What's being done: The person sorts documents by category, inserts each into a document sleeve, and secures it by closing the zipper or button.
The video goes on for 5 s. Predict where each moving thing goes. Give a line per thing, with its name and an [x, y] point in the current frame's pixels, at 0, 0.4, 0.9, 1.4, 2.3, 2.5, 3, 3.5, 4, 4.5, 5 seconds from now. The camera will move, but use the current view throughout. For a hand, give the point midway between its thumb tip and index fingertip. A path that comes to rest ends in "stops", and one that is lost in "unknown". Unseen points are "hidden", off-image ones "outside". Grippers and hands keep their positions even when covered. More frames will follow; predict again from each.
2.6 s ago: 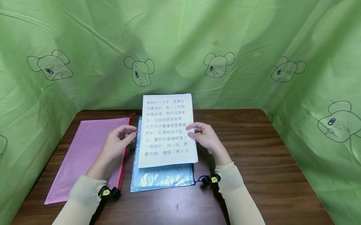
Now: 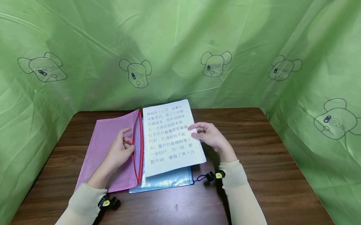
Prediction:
white sheet with Chinese text: [171, 136] [172, 139] [171, 140] [170, 145] [166, 139] [166, 139] [163, 138] [156, 139] [150, 142] stops
pink mesh sleeve with red zipper: [109, 150] [112, 149] [112, 146] [112, 147] [115, 148] [114, 148] [114, 149] [115, 149] [118, 149] [120, 149] [121, 149]
left hand: [130, 138] [132, 139] [132, 136] [133, 137] [138, 140] [138, 141] [138, 141] [137, 141] [140, 142] stops
right hand: [189, 133] [191, 134] [190, 134] [187, 137] [184, 134] [184, 133] [181, 133] [173, 135] [166, 140] [160, 143] [163, 138]

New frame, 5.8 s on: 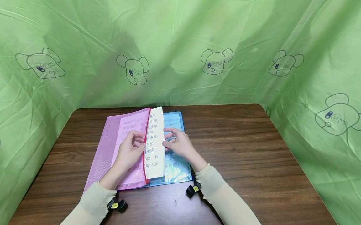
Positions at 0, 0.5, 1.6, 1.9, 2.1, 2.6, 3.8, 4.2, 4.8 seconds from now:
white sheet with Chinese text: [149, 144] [142, 150] [131, 149] [130, 149] [128, 148] [126, 150] [126, 150] [131, 152] [130, 154]
pink mesh sleeve with red zipper: [121, 149] [124, 151] [128, 149] [128, 149] [127, 148] [125, 151] [125, 151] [129, 152] [129, 154]
left hand: [141, 141] [144, 143] [147, 142] [146, 142] [145, 142] [143, 145] [147, 115] [150, 117] [151, 115]
right hand: [161, 137] [157, 140] [154, 145] [154, 145] [157, 143] [165, 139] [166, 117] [163, 120] [157, 120]

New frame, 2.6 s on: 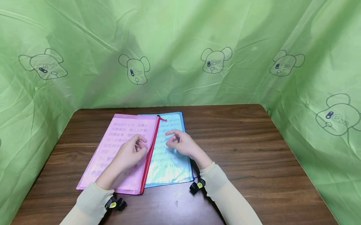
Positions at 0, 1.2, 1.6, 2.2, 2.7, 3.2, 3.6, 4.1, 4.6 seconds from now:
white sheet with Chinese text: [122, 151] [122, 151] [131, 154] [130, 156] [128, 157] [127, 157] [127, 157] [126, 158] [121, 157]
pink mesh sleeve with red zipper: [121, 151] [121, 151] [129, 154] [129, 156] [126, 157] [125, 157] [125, 158] [124, 158] [119, 157]
left hand: [143, 146] [147, 116] [149, 117] [151, 115] [151, 117] [150, 117] [149, 116] [147, 116] [139, 112]
right hand: [165, 140] [166, 118] [163, 120] [157, 120] [158, 120] [157, 120] [156, 121] [154, 124] [149, 133]

